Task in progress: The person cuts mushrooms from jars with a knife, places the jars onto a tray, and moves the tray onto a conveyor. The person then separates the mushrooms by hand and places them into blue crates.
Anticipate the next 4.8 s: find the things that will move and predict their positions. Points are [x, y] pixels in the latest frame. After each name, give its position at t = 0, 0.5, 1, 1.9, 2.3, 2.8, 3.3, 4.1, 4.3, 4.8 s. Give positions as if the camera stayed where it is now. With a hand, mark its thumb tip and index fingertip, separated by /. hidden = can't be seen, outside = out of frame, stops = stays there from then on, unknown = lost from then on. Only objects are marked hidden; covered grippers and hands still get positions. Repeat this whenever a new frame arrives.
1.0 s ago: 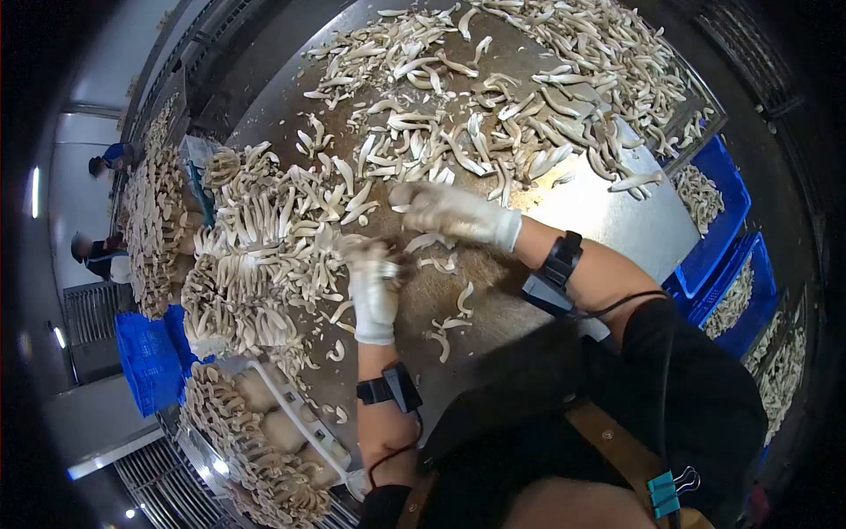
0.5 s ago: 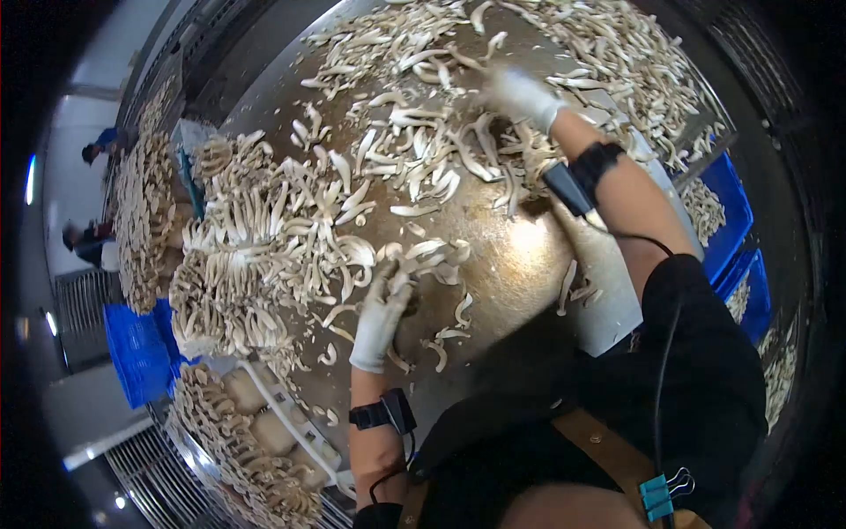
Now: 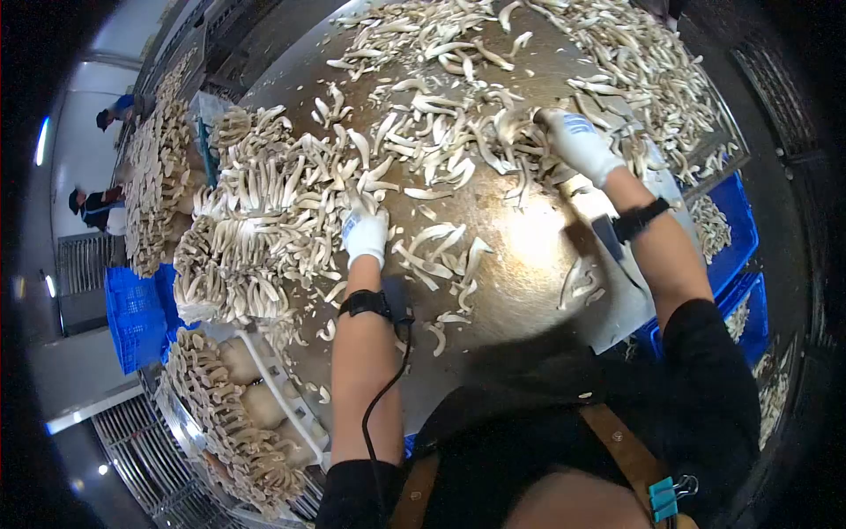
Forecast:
small cluster of pale mushrooms: [360, 205] [466, 281] [458, 299] [446, 254] [436, 219] [401, 204] hidden hidden hidden hidden
large cluster of long-stemmed mushrooms: [262, 183] [262, 183] [262, 183] [262, 183] [262, 183] [262, 183] [243, 193] [299, 165] [294, 136] [438, 258]
left hand: [382, 211]/[349, 194] [485, 298]/[450, 239] [468, 340]/[454, 300] [391, 297]/[381, 283] [462, 241]/[413, 211] [301, 273]/[287, 273] [221, 210]/[213, 207] [277, 169]/[266, 158] [269, 178]/[239, 157] [433, 296]/[407, 260]
right hand: [548, 123]/[544, 114] [573, 274]/[565, 257] [480, 320]/[475, 279] [546, 215]/[540, 165] [522, 137]/[531, 125] [444, 146]/[434, 119] [381, 154]/[363, 143] [300, 165]/[303, 166] [287, 159]/[297, 151] [455, 308]/[436, 284]

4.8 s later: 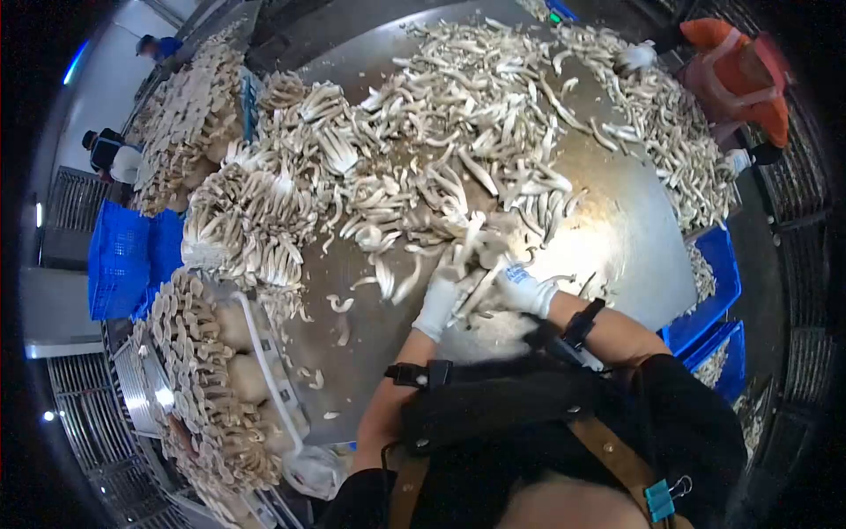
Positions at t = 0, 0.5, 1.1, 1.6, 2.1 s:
bunch of long-stemmed mushrooms: [403, 198] [403, 198] [442, 188] [453, 199] [510, 219]
left hand: [473, 279]/[455, 242] [429, 263]/[413, 240] [457, 212]/[425, 194] [470, 224]/[457, 194] [461, 244]/[468, 235]
right hand: [487, 297]/[474, 271] [550, 217]/[545, 185] [500, 205]/[500, 185] [478, 217]/[469, 208] [521, 224]/[507, 196]

